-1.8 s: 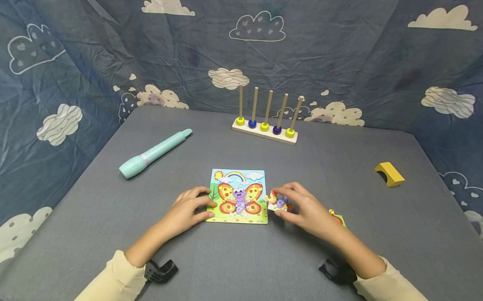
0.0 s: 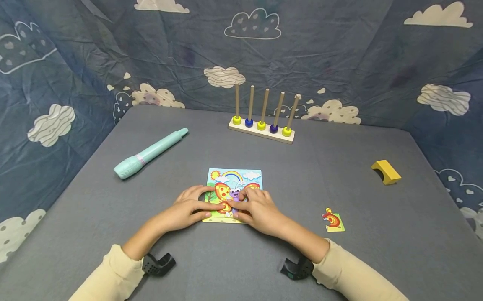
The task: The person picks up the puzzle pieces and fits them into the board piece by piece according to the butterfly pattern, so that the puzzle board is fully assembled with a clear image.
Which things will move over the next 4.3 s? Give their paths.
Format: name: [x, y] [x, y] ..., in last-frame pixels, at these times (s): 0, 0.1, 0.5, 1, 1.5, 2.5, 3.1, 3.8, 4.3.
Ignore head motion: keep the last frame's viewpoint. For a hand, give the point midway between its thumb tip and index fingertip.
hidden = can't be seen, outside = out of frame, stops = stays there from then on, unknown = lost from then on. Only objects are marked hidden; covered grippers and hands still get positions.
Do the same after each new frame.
corner puzzle piece with red and yellow wing: [334, 221] [334, 221] [334, 221] [334, 221] [334, 221] [333, 220] [327, 219] [260, 209] hidden
right hand: [237, 208] [238, 207] [238, 207] [280, 194] [335, 206] [336, 218] [329, 217] [265, 206] unknown

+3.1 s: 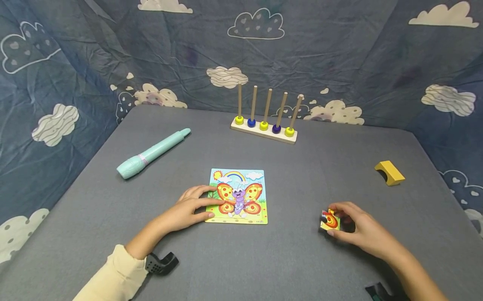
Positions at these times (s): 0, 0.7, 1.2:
corner puzzle piece with red and yellow wing: [331, 220] [262, 210] hidden
right hand: [332, 218] [268, 207] unknown

